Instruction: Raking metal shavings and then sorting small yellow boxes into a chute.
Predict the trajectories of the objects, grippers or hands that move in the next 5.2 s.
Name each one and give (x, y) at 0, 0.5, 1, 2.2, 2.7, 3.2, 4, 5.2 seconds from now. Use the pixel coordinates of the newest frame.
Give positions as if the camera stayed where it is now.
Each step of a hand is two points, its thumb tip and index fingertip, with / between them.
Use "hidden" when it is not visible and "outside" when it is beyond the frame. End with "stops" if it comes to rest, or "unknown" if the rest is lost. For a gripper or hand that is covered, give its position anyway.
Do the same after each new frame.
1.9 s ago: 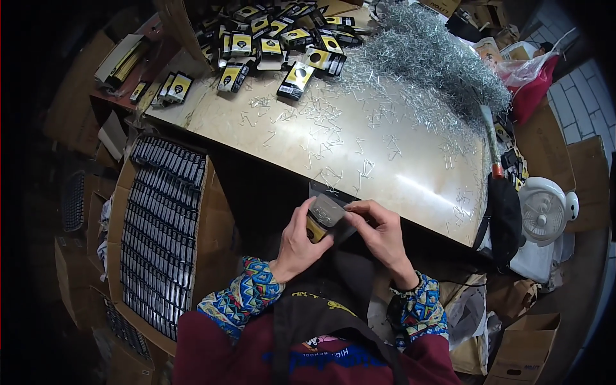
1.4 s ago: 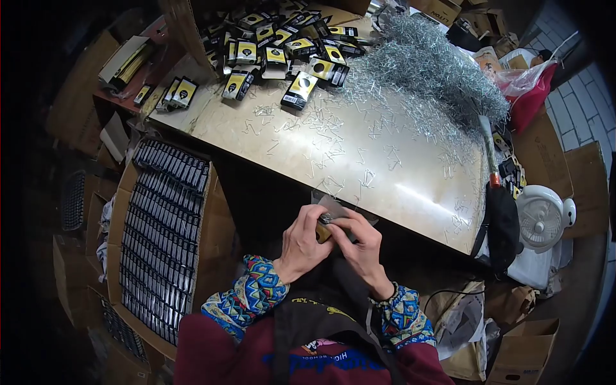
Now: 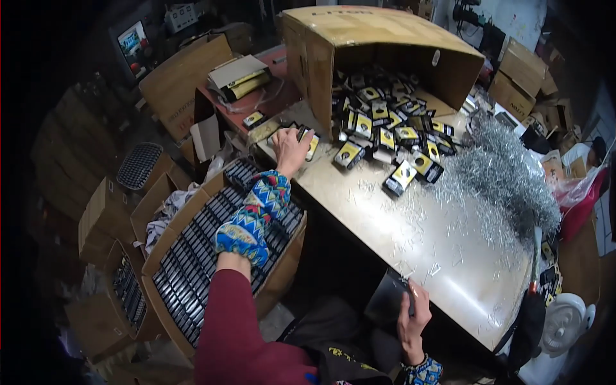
small yellow and black box: (308, 144) (282, 138) (302, 152) stops
small yellow and black box: (400, 177) (400, 177) (403, 187) (353, 326) (359, 324) (346, 320) (380, 303) (383, 305)
left hand: (313, 137)/(300, 135) (292, 142)/(277, 122) (394, 181)/(411, 181) (358, 318)/(361, 314) (361, 328)/(363, 317) (343, 329)/(350, 301) (381, 320)/(384, 281) (383, 315)/(382, 287)
right hand: (409, 294)/(412, 282) (411, 281)/(419, 262) (432, 235)/(439, 218) (409, 261)/(419, 246) (406, 314)/(401, 302) (378, 323)/(379, 313) (386, 313)/(406, 297) (385, 314)/(391, 303)

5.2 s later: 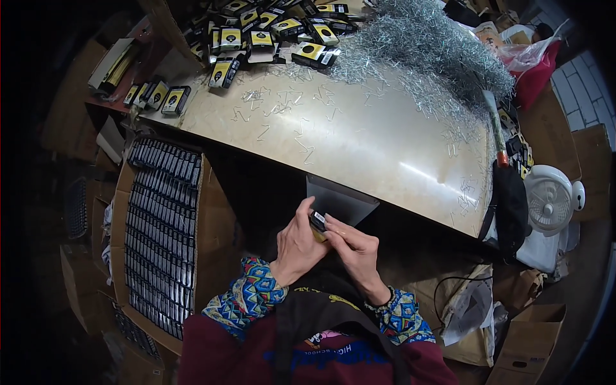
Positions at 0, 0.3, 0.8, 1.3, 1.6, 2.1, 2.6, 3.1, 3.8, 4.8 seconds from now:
small yellow and black box: (175, 100) (175, 100) (175, 100) (175, 100) (175, 100) (163, 99) (162, 104) stops
small yellow and black box: (318, 225) (321, 227) (325, 216) (234, 104) (152, 95) stops
small yellow and black box: (223, 73) (223, 73) (223, 73) (223, 73) (223, 73) (223, 73) (219, 76) (277, 145) (286, 199) (293, 235)
left hand: (330, 233)/(312, 203) (332, 235)/(315, 210) (336, 227)/(319, 193) (234, 98)/(233, 102) (167, 93)/(155, 93) (167, 105)/(160, 101) (223, 91)/(205, 76) (270, 128)/(280, 129) (270, 178)/(283, 169) (283, 220)/(292, 215)
right hand: (329, 232)/(330, 218) (329, 229)/(330, 217) (351, 214)/(350, 204) (381, 168)/(381, 152) (381, 169)/(380, 157) (382, 175)/(379, 164) (363, 92)/(366, 79) (370, 110)/(377, 92) (380, 98)/(388, 86) (388, 116)/(393, 106)

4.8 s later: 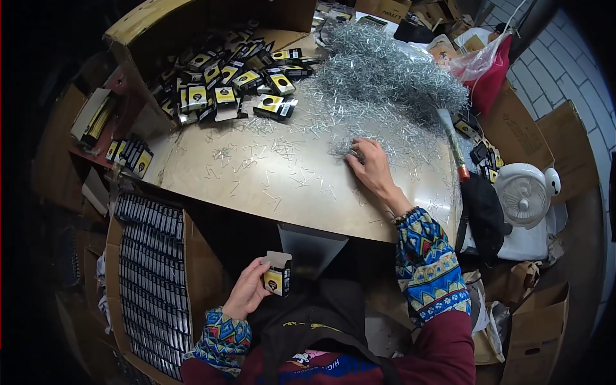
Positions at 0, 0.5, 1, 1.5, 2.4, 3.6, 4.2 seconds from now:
small yellow and black box: (276, 276) (285, 284) (296, 291) (298, 291) (302, 293) (298, 292) (286, 289)
left hand: (265, 263)/(273, 258) (284, 275)/(284, 270) (297, 281)/(298, 276) (298, 282)/(299, 276) (301, 283)/(302, 277) (294, 281)/(296, 273) (292, 301)/(279, 274)
right hand: (350, 153)/(354, 142) (342, 172)/(344, 160) (358, 158)/(355, 145) (345, 182)/(342, 162) (315, 193)/(316, 168) (311, 261)/(305, 236) (303, 289)/(298, 270)

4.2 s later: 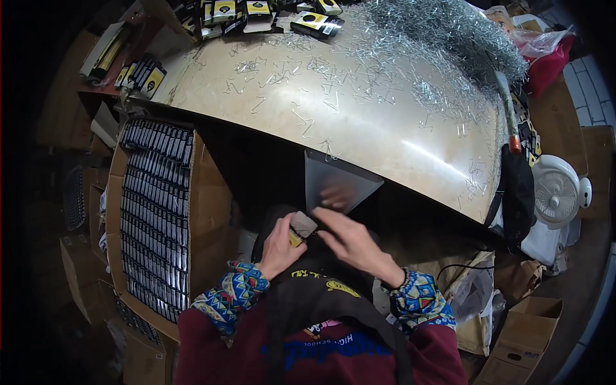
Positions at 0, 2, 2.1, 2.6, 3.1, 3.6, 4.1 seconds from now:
small yellow and black box: (299, 230) (322, 196) (320, 198) (317, 195) (302, 166) (174, 71) (174, 71)
small yellow and black box: (317, 24) (317, 24) (317, 24) (317, 24) (317, 24) (315, 27) (304, 51)
left hand: (303, 244)/(294, 212) (333, 210)/(313, 173) (332, 209)/(312, 172) (322, 199)/(309, 175) (303, 169)/(280, 133) (303, 41)/(319, 19) (308, 46)/(303, 46)
right hand: (320, 234)/(318, 211) (338, 193)/(341, 171) (336, 195)/(336, 179) (328, 199)/(331, 187) (336, 179)/(332, 163) (375, 101)/(377, 87) (381, 122)/(379, 104)

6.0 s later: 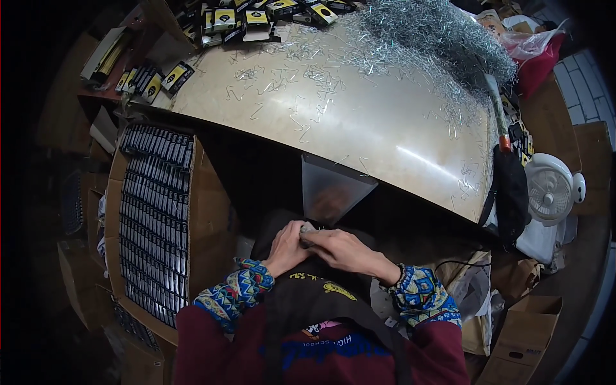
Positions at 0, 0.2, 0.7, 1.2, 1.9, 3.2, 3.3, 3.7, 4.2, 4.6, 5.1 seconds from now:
small yellow and black box: (307, 234) (298, 235) (313, 207) (323, 199) (330, 186) (336, 166) (344, 169) (342, 165) (353, 153) (375, 132) (352, 151)
left hand: (311, 245)/(302, 223) (311, 243)/(298, 214) (327, 219)/(310, 177) (331, 210)/(322, 171) (335, 205)/(321, 158) (352, 180)/(330, 147) (355, 185)/(336, 145) (350, 183)/(334, 140) (350, 179)/(336, 130) (354, 170)/(329, 112) (356, 174)/(341, 131)
right hand: (317, 249)/(307, 236) (328, 226)/(320, 208) (336, 205)/(335, 194) (336, 197)/(331, 188) (355, 166)/(355, 160) (376, 146)/(369, 141) (372, 150)/(364, 144) (363, 160)/(361, 141) (378, 147)/(376, 137) (406, 130)/(407, 115) (364, 156)/(375, 122)

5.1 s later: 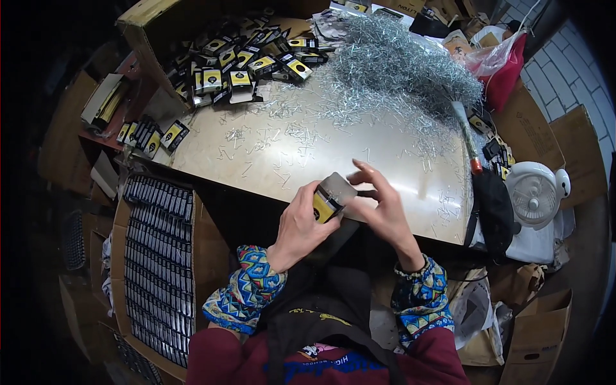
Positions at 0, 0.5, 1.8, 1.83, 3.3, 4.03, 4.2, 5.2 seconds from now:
small yellow and black box: (330, 199) (323, 208) (323, 213) (324, 212) (317, 224) (327, 221) (323, 219) (322, 227)
left hand: (338, 218)/(321, 182) (335, 229)/(316, 192) (337, 229)/(310, 190) (338, 229)/(310, 190) (330, 232)/(309, 199) (338, 240)/(310, 190) (333, 236)/(312, 195) (326, 240)/(311, 210)
right hand: (343, 202)/(349, 170) (333, 209)/(338, 174) (347, 221)/(347, 208) (345, 221)/(347, 208) (326, 228)/(325, 214) (350, 207)/(347, 199) (342, 211)/(336, 204) (332, 216)/(327, 214)

